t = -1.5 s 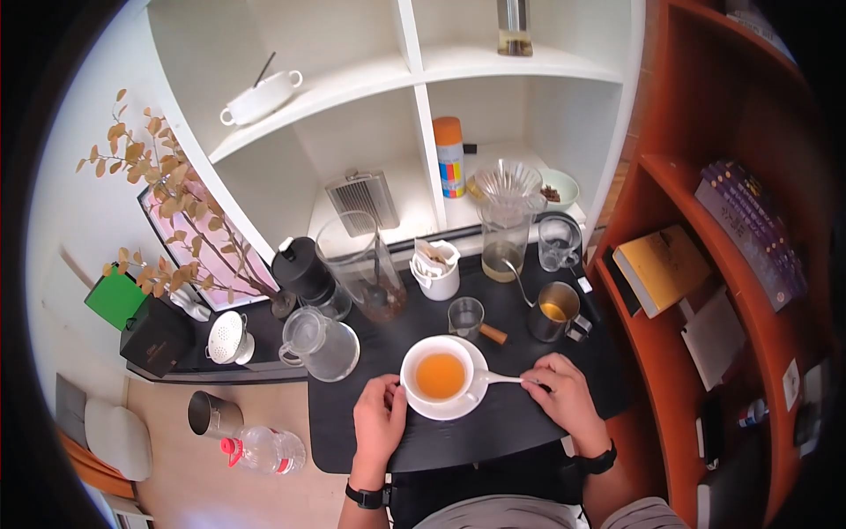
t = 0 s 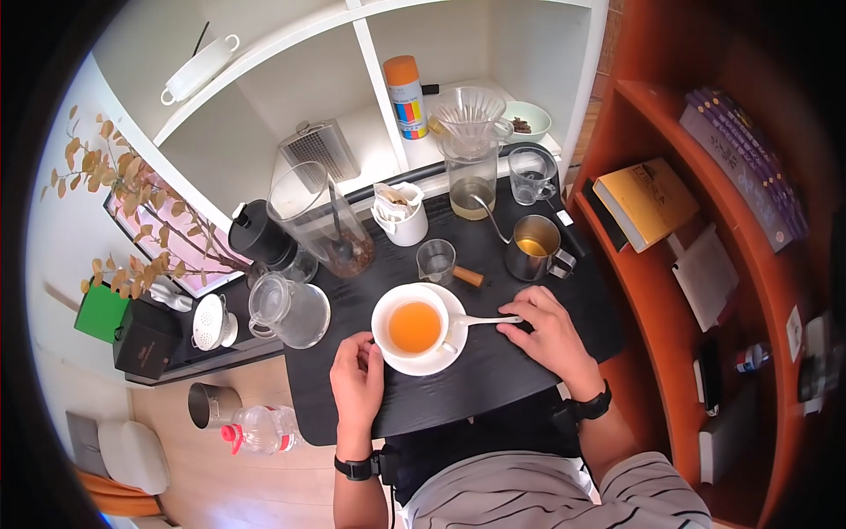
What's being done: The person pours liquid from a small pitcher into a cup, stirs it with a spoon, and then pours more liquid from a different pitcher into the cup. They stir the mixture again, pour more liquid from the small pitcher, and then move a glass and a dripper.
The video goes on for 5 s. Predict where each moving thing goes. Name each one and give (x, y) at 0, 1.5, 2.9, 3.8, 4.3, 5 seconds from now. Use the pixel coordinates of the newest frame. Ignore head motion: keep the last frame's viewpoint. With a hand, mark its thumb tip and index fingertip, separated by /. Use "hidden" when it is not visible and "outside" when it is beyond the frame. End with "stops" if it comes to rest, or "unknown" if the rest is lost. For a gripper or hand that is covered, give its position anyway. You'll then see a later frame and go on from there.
small white spoon: (485, 320) (481, 316) (434, 303) (419, 300) (420, 308) (430, 296)
left hand: (374, 347)/(371, 337) (378, 305)/(382, 304) stops
right hand: (502, 329)/(505, 311) (486, 323)/(496, 312) (431, 299)/(429, 298) (432, 296)/(425, 293) (432, 303)/(426, 299) (438, 286)/(432, 281)

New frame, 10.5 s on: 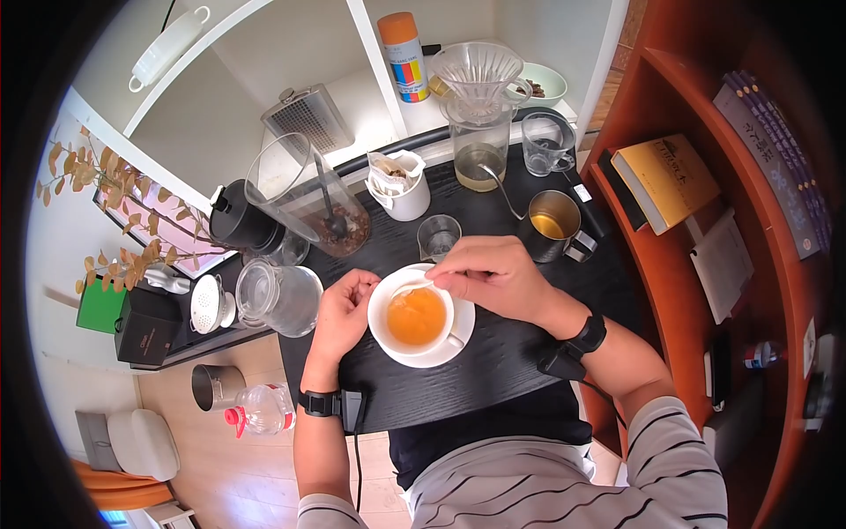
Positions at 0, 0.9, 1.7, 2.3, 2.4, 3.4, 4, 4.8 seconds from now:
small white spoon: (418, 284) (415, 302) (434, 291) (437, 299) (435, 308) (436, 304) (427, 309) (421, 283)

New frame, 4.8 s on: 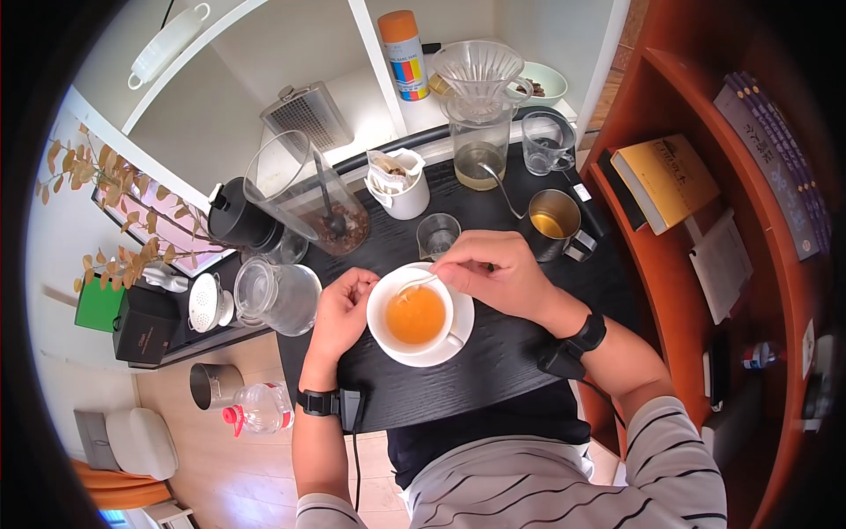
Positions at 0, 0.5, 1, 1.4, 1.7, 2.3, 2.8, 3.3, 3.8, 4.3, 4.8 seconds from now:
small white spoon: (420, 282) (418, 280) (417, 282) (414, 302) (435, 291) (435, 296) (431, 287) (425, 284) (420, 284) stops

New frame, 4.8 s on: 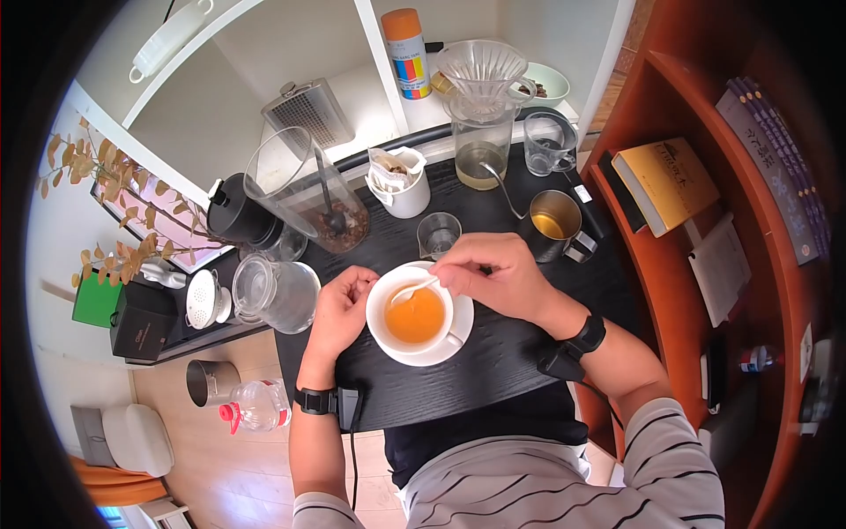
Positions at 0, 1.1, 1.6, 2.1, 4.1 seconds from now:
small white spoon: (416, 288) (415, 295) (420, 302) (426, 306) (428, 280)
right hand: (440, 281)/(437, 275) (438, 280)/(434, 276) (442, 276)/(436, 276) (443, 279)/(437, 278) (447, 263)/(444, 262)

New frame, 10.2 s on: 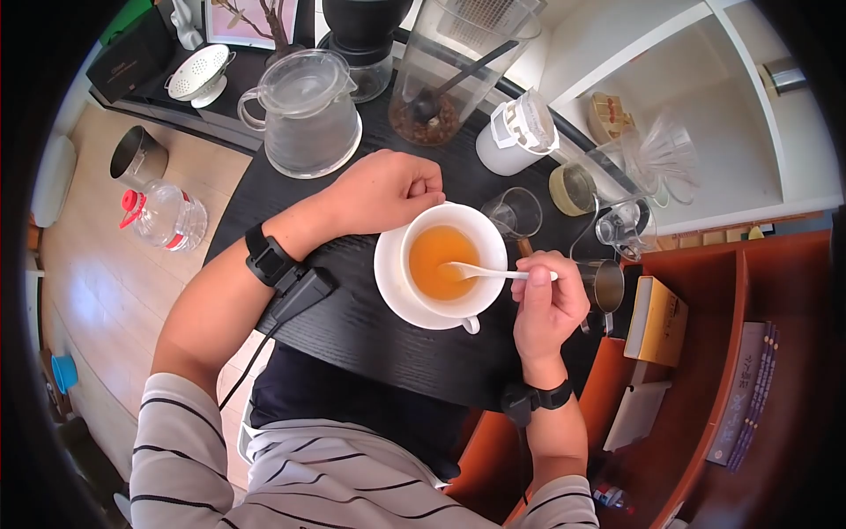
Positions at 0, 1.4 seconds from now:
small white spoon: (494, 274) (496, 256)

